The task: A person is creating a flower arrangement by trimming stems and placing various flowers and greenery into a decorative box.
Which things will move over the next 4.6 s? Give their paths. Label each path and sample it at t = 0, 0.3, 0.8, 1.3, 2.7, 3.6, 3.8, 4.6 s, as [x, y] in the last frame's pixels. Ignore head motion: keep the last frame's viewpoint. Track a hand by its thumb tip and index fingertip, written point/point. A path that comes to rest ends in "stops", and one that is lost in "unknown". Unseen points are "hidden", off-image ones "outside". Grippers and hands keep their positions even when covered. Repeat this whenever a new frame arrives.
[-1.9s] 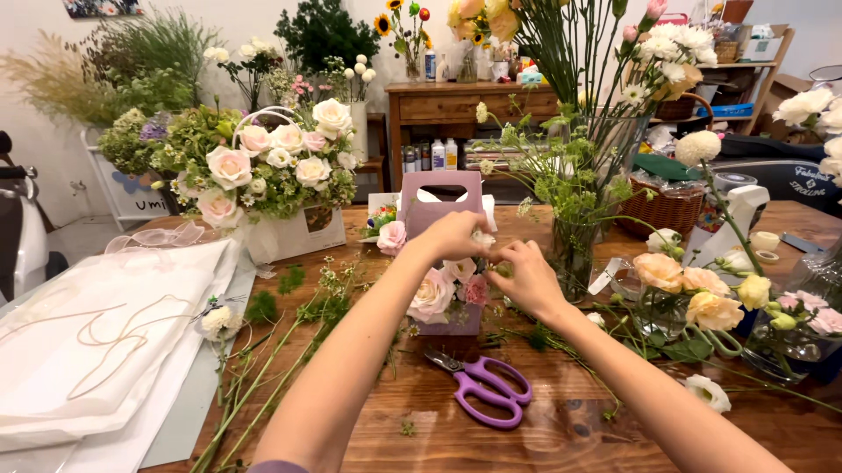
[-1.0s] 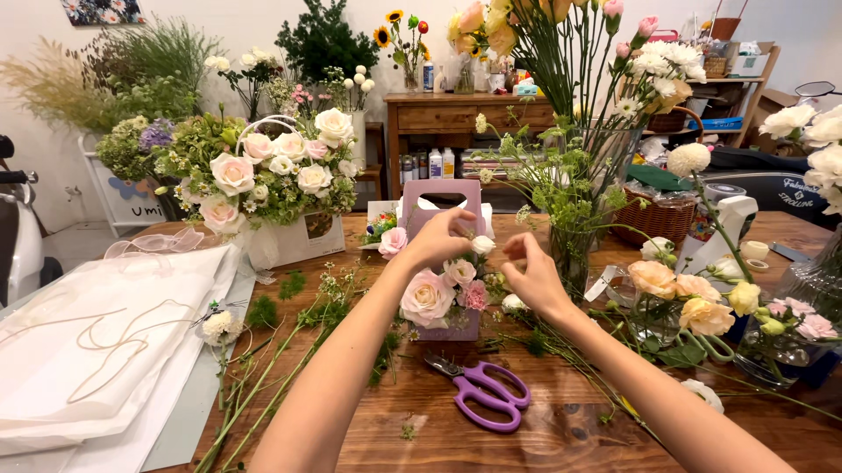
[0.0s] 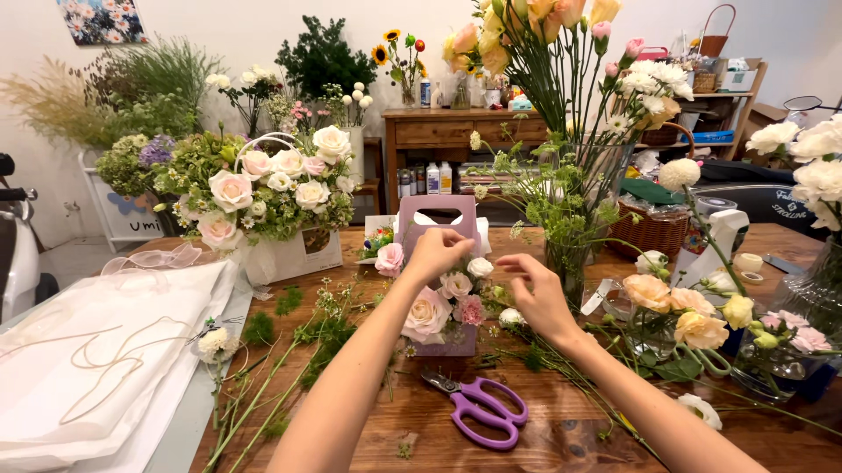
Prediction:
left hand: [478, 245]/[472, 245] [453, 260]/[444, 257] [451, 305]/[439, 299] [464, 275]/[477, 263] [455, 278]/[467, 274] [468, 306]/[465, 308] [470, 316]/[467, 314] [471, 274]/[466, 272]
right hand: [517, 280]/[494, 264] [524, 307]/[517, 300] [541, 382]/[539, 357] [543, 402]/[541, 355] stops

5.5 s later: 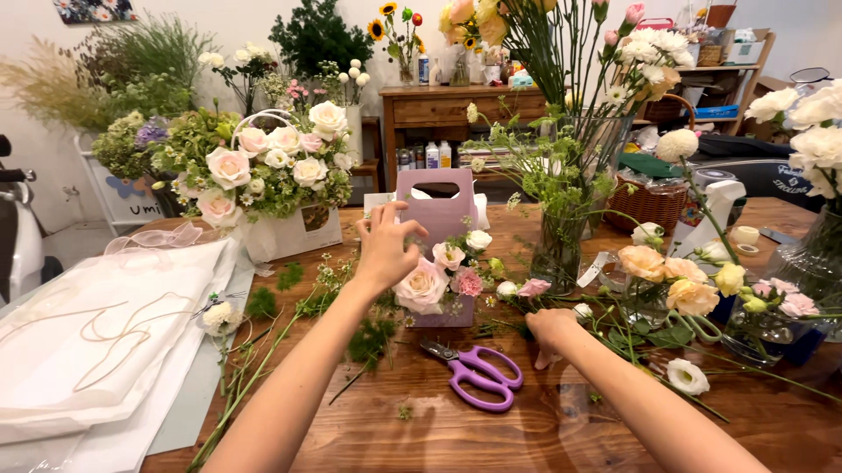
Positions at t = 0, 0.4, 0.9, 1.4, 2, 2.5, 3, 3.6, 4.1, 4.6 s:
left hand: [411, 250]/[423, 240] [440, 249]/[433, 232] [430, 237]/[428, 228] [341, 369]/[344, 309] [340, 339]/[365, 310] [333, 336]/[365, 308] [339, 323]/[362, 312] [344, 320]/[363, 315] [350, 321]/[365, 316] [356, 320]/[369, 316]
right hand: [541, 372]/[536, 326] [542, 373]/[537, 328] [541, 372]/[537, 330] [516, 345]/[499, 332] [541, 355]/[494, 329] [536, 359]/[486, 330] [525, 350]/[490, 333] [526, 354]/[495, 338] [511, 345]/[496, 340] [499, 334]/[496, 339]

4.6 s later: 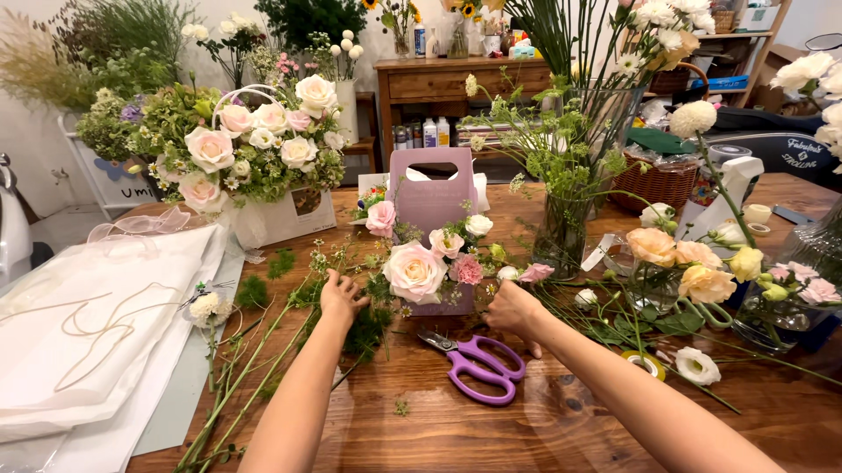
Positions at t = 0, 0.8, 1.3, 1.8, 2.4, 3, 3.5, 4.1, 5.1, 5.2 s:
thin stem with pale green buds: [775, 296] [775, 296] [775, 296] [775, 296] [775, 296] [775, 296] [775, 296] outside [460, 374] [463, 379]
left hand: [352, 306]/[365, 301] [354, 309]/[364, 301] [353, 306]/[364, 301] [352, 307]/[363, 302] [353, 308]/[364, 302] [345, 355]/[351, 298] [345, 239]/[350, 226] [365, 202]/[372, 188] [468, 310]/[478, 302] [467, 324]/[477, 311]
right hand: [502, 319]/[499, 325] [503, 318]/[500, 325] [501, 318]/[501, 324] [501, 318]/[500, 324] [503, 322]/[497, 324] [613, 333]/[602, 321] [798, 306]/[776, 272] outside [470, 342]/[462, 331] [471, 347]/[463, 334]

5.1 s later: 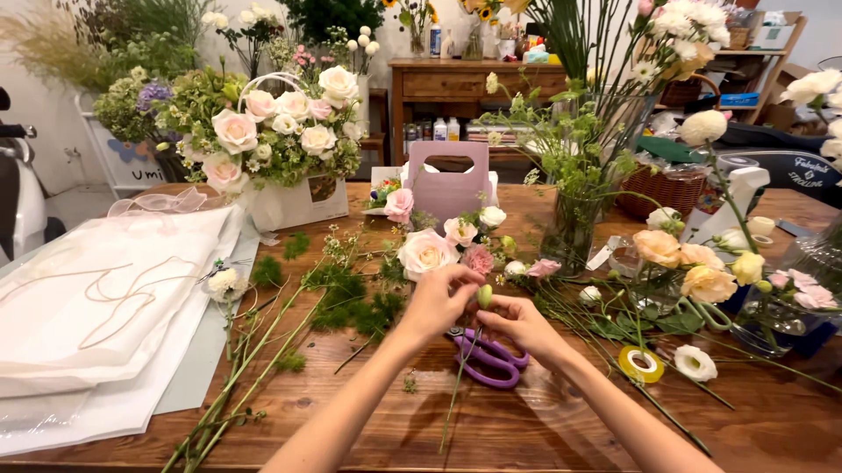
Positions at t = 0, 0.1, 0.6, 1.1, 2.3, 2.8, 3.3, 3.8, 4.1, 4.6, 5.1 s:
thin stem with pale green buds: [468, 344] [470, 350] [474, 349] [472, 349] [462, 364] [458, 367] [458, 366] [450, 360] [443, 355] stops
left hand: [477, 289]/[487, 283] [476, 302]/[485, 291] [478, 318]/[480, 310] [461, 316]/[470, 312] [475, 321]/[469, 311] [472, 320]/[466, 326] [470, 319]/[464, 324] [441, 308]/[444, 304] [452, 312]/[454, 311] [453, 314]/[448, 319] [433, 303]/[434, 299]
right hand: [477, 319]/[470, 310] [478, 325]/[470, 314] [484, 327]/[481, 323] [479, 328]/[476, 332] [473, 333]/[469, 331] [473, 332]/[470, 334] [472, 333]/[470, 335] [459, 331]/[457, 333] [452, 327]/[450, 327] stops

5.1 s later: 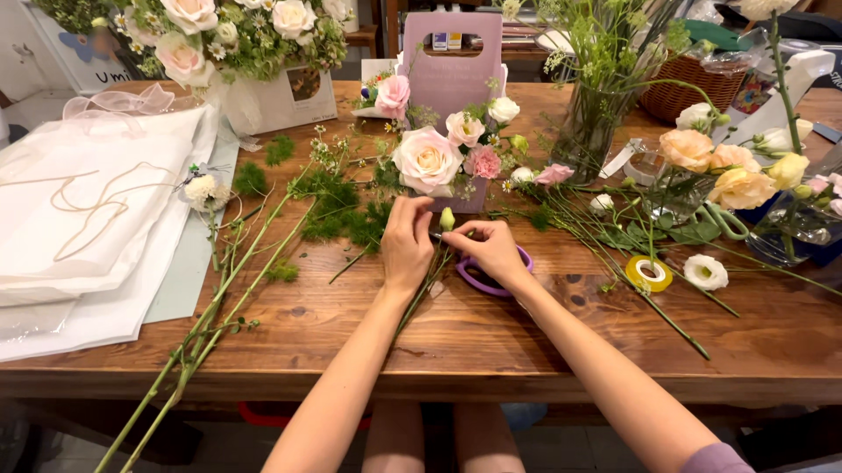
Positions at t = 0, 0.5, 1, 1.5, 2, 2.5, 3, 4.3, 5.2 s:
thin stem with pale green buds: [438, 267] [439, 268] [436, 272] [436, 272] [438, 272] [438, 271] [439, 273] [451, 280] [473, 267]
left hand: [429, 210]/[431, 206] [459, 226]/[451, 223] [455, 218]/[449, 219] [451, 224]/[448, 228] [463, 226]/[452, 231] [450, 227]/[447, 222] [445, 234]/[442, 226] [447, 232]/[448, 206] [451, 231]/[448, 223]

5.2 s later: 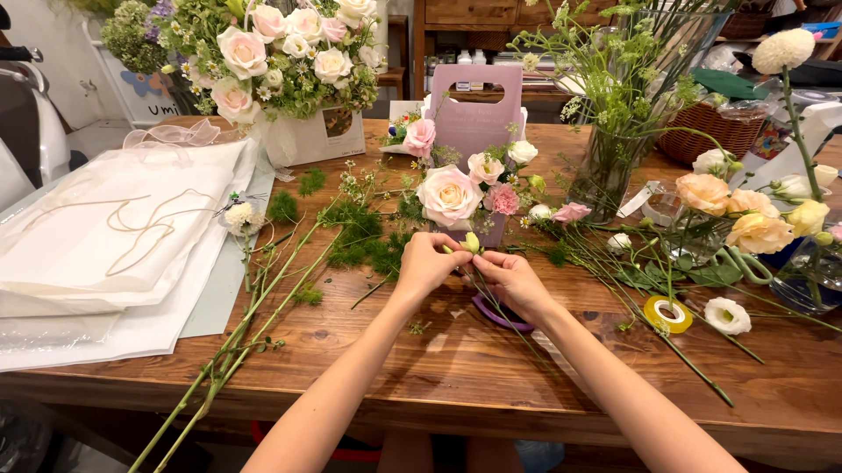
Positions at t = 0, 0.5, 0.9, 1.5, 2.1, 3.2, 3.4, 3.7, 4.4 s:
thin stem with pale green buds: [489, 296] [488, 299] [485, 299] [476, 307] [479, 304] [472, 307] stops
left hand: [469, 260]/[467, 252] [467, 255]/[467, 252] [466, 259]/[465, 259] [436, 242]/[439, 238] [459, 264]/[462, 248] [449, 251]/[451, 243] [469, 255]/[470, 241] [469, 255]/[470, 241] [467, 262]/[459, 249]

